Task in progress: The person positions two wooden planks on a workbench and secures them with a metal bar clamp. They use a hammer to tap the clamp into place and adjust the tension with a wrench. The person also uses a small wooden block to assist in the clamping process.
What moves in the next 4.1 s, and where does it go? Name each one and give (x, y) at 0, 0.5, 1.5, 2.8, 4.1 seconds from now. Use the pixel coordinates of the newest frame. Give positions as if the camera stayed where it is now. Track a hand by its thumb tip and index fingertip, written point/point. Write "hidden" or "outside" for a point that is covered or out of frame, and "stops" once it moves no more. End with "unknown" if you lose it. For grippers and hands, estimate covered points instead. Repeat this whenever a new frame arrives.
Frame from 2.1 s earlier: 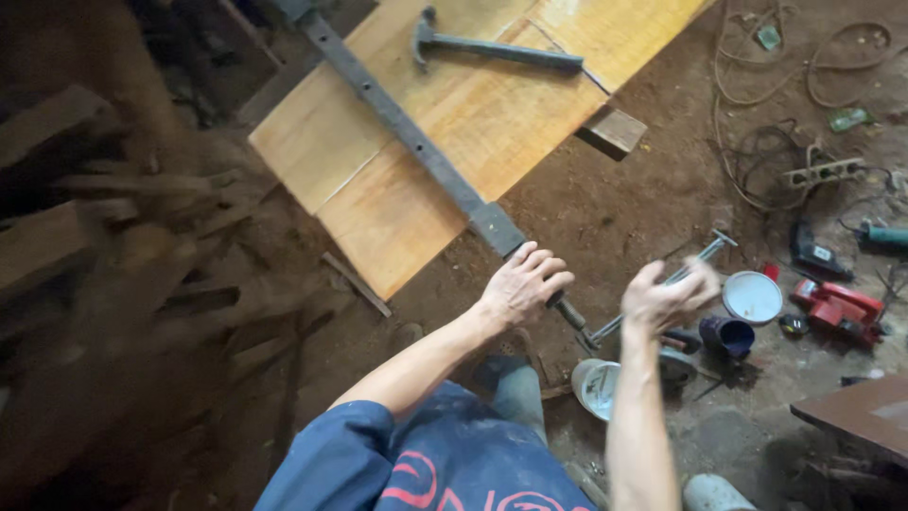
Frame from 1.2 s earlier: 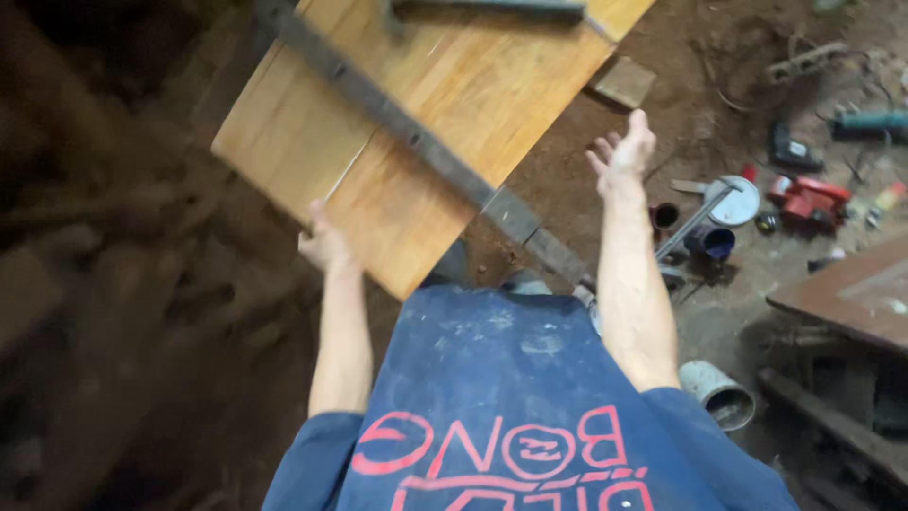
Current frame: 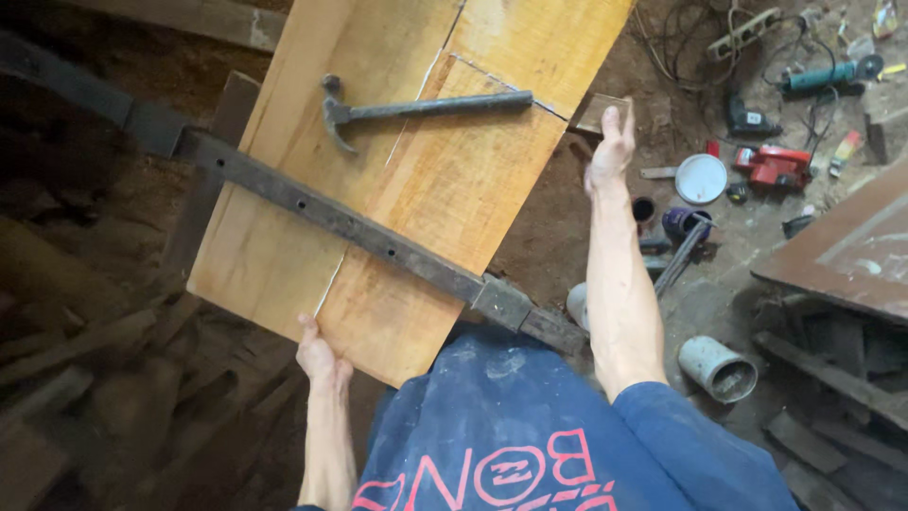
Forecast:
metal crank handle of bar clamp: (671, 270) (671, 270) (671, 270) (639, 278) hidden
left hand: (307, 315)/(325, 304) (305, 319)/(324, 310) (304, 315)/(289, 335) (571, 336)/(570, 330) (742, 247)/(717, 263)
right hand: (614, 110)/(622, 94) (608, 124)/(613, 107) (610, 182)/(631, 170) (649, 230)/(678, 214) (739, 273)/(733, 272)

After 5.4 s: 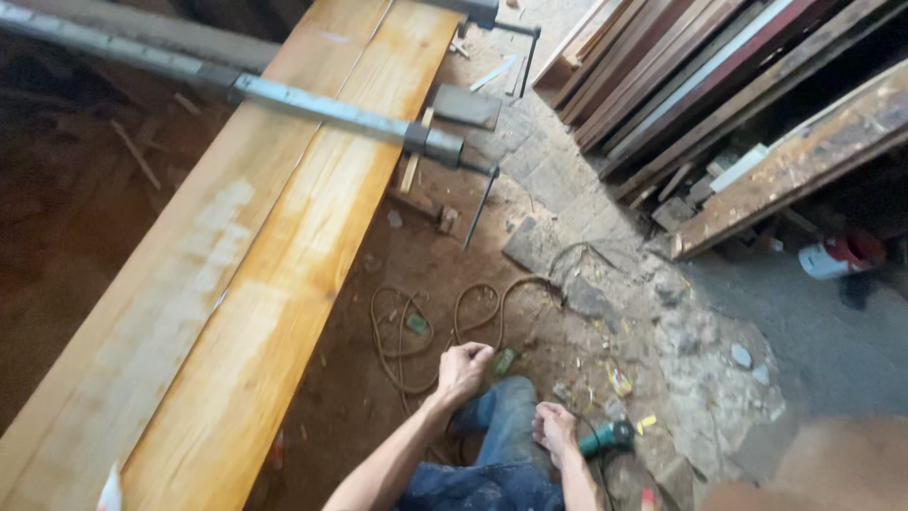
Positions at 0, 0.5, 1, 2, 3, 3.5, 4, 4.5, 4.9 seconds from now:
hatchet with wooden handle: hidden outside outside outside (554, 205) (402, 364) outside outside outside
left hand: (489, 349)/(488, 349) (549, 157)/(546, 175) (521, 30)/(529, 46) (508, 78)/(513, 84) (602, 300)/(594, 291) (509, 464)/(503, 449) outside outside outside
right hand: (537, 400)/(535, 398) (584, 188)/(581, 189) (549, 36)/(546, 39) outside (563, 214)/(552, 230) (399, 393)/(390, 401) outside outside outside

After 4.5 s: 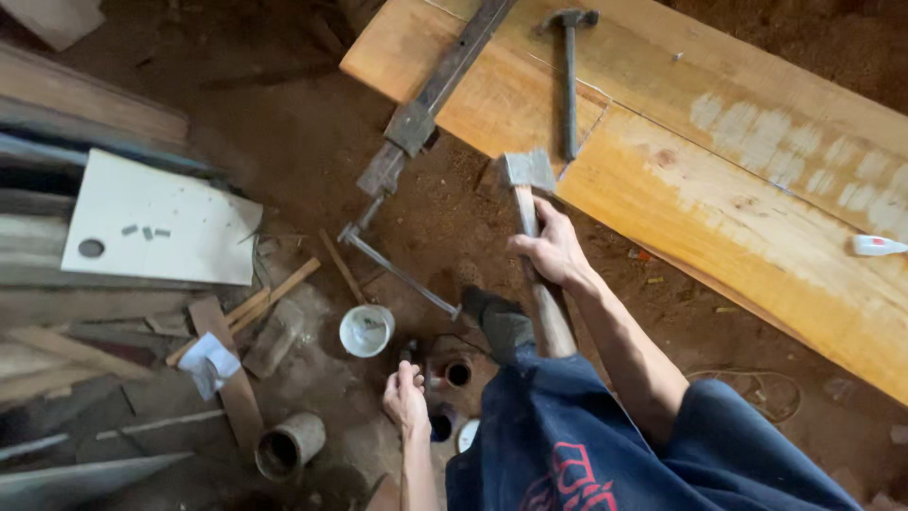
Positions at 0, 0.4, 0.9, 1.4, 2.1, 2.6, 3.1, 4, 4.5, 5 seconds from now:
hatchet with wooden handle: (536, 244) (485, 179) (476, 178) (458, 173) (434, 153) (374, 86) (311, 85) outside outside outside
left hand: (403, 363)/(414, 366) (340, 265)/(350, 272) (414, 158)/(413, 165) (356, 146)/(360, 154) (319, 56)/(321, 65) outside (408, 49)/(436, 63) (436, 51)/(465, 76) stops
right hand: (513, 242)/(523, 200) (464, 173)/(487, 157) (464, 179)/(485, 174) (439, 163)/(466, 169) (422, 132)/(439, 145) (394, 67)/(403, 73) (324, 85)/(336, 97) outside outside outside

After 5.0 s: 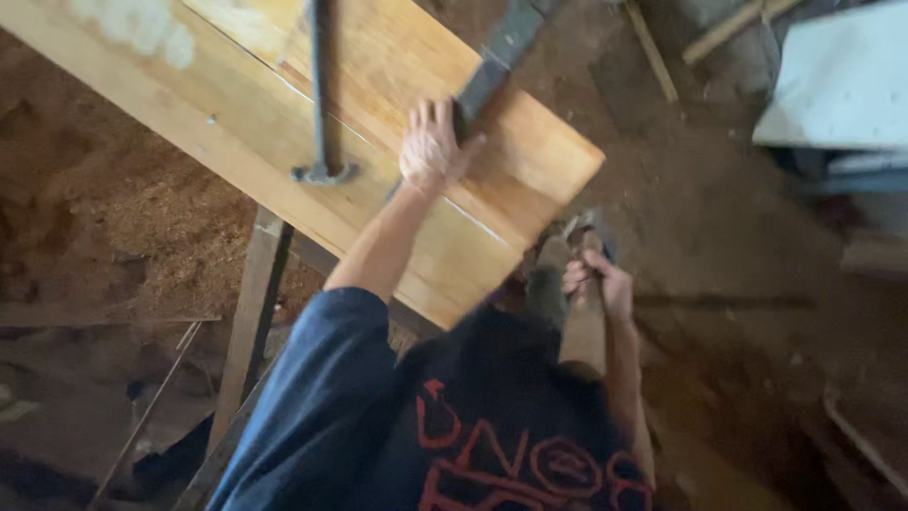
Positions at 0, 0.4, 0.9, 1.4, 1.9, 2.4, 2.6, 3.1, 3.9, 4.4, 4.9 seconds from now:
hatchet with wooden handle: (586, 291) outside (549, 288) (568, 262) (452, 100) outside outside (417, 69) (625, 333) (708, 417) (550, 243)
left hand: (481, 141)/(447, 97) (457, 154)/(427, 113) (455, 147)/(429, 111) (437, 128)/(426, 119) (392, 103)/(382, 107) (385, 101)/(378, 108) (385, 101)/(377, 110) (383, 100)/(375, 109) (555, 170)/(552, 137) (583, 146)/(579, 130) (575, 121)/(541, 131)
right hand: (595, 254)/(582, 255) (682, 320)/(667, 325) (542, 259)/(535, 276) (546, 246)/(549, 243) (410, 109)/(423, 80) (377, 1)/outside (375, 5)/outside (386, 86)/(391, 67) (642, 303)/(629, 311) (742, 393)/(707, 370) (576, 234)/(568, 235)

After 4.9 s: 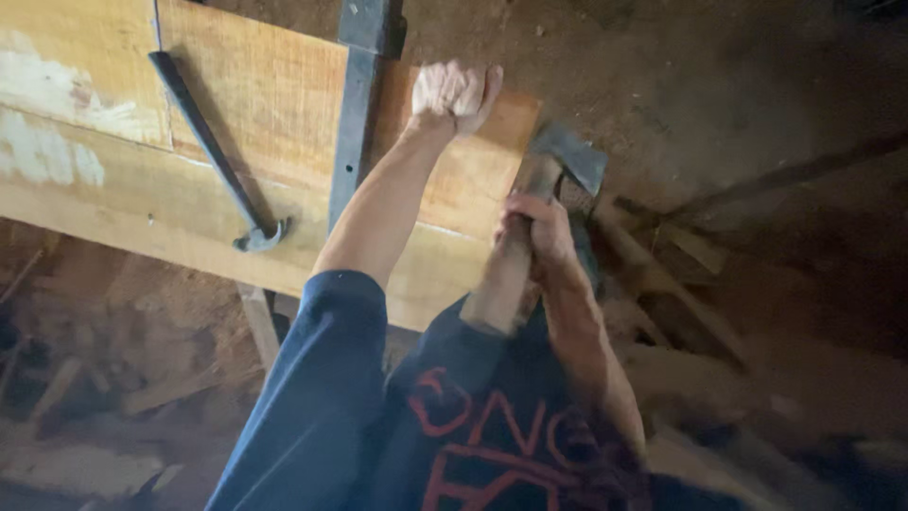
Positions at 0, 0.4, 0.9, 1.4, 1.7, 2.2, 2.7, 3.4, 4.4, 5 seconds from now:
hatchet with wooden handle: (528, 216) (568, 221) (442, 271) (415, 248) stops
left hand: (502, 70)/(472, 95) (485, 91)/(481, 78) (348, 309)/(337, 307) (389, 226)/(375, 226) outside outside outside outside outside outside
right hand: (532, 213)/(528, 214) (534, 224)/(536, 216) (465, 294)/(443, 282) (459, 137)/(452, 121) outside outside outside outside outside outside

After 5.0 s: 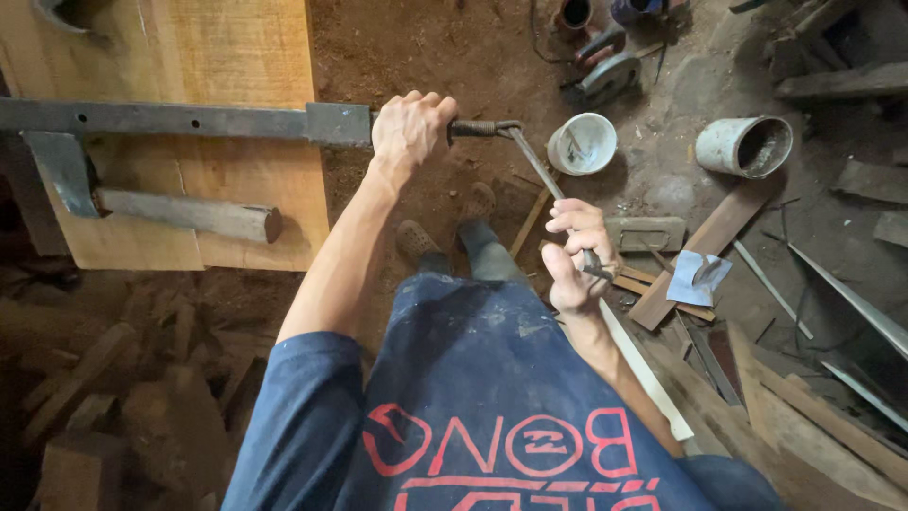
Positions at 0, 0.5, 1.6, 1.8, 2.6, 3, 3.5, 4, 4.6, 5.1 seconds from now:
metal crank handle of bar clamp: (556, 194) (534, 213) (520, 158) (525, 145) (523, 113) stops
left hand: (440, 124)/(440, 116) (450, 125)/(446, 111) (454, 121)/(456, 113) (451, 126)/(451, 116) (301, 213)/(285, 209) (258, 256)/(278, 243) (268, 256)/(283, 233) (285, 269)/(305, 252) (273, 253)/(290, 237) (226, 218)/(233, 227)
right hand: (553, 249)/(566, 250) (528, 272)/(536, 278) (502, 156)/(505, 145) (503, 142)/(524, 111) (402, 163)/(401, 154) outside outside outside outside outside

